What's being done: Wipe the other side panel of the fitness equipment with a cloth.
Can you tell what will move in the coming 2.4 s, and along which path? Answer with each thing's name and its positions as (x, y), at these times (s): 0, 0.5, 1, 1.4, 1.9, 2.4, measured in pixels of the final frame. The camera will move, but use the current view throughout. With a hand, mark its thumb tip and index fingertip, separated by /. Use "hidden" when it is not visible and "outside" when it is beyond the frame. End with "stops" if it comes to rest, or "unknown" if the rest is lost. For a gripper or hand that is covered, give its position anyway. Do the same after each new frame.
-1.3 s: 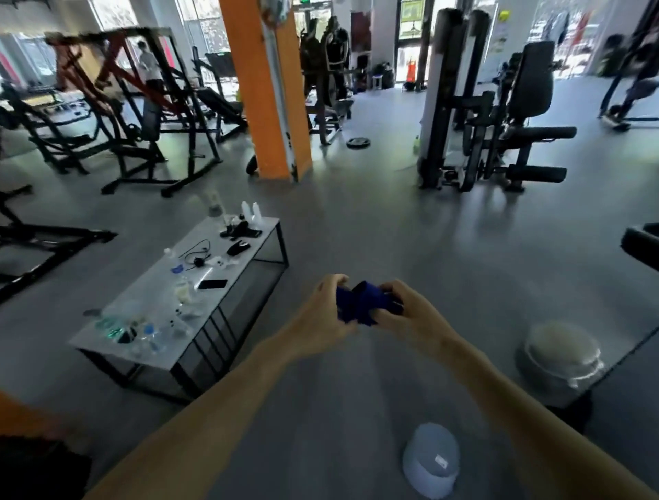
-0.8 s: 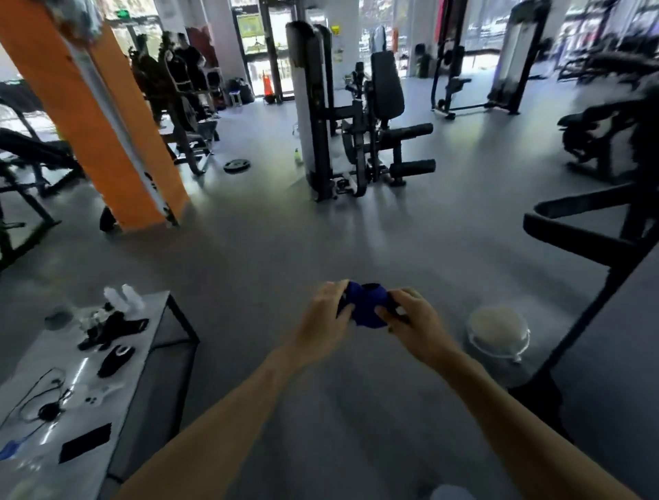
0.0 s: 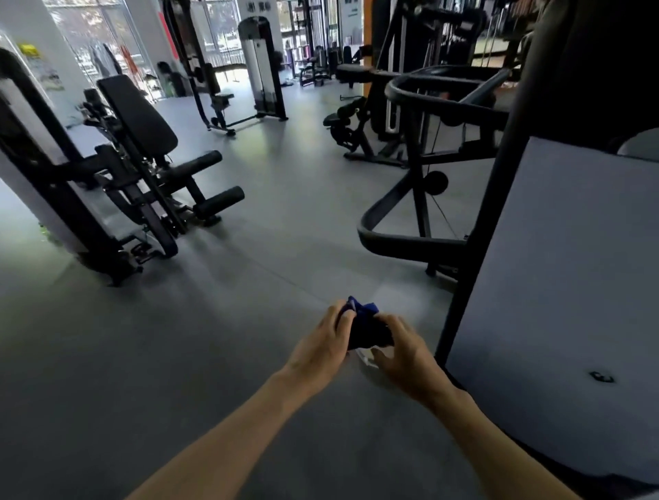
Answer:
blue cloth: (366, 325) (363, 275) (373, 307) (378, 328) stops
left hand: (347, 346)/(350, 308) (346, 294)/(353, 261) (360, 324)/(368, 299) (369, 342)/(375, 321) (378, 345)/(375, 325) (371, 340)/(370, 322)
right hand: (371, 353)/(371, 319) (364, 288)/(366, 275) (380, 319)/(378, 307) (384, 341)/(383, 329) (376, 342)/(387, 330) (379, 339)/(389, 326)

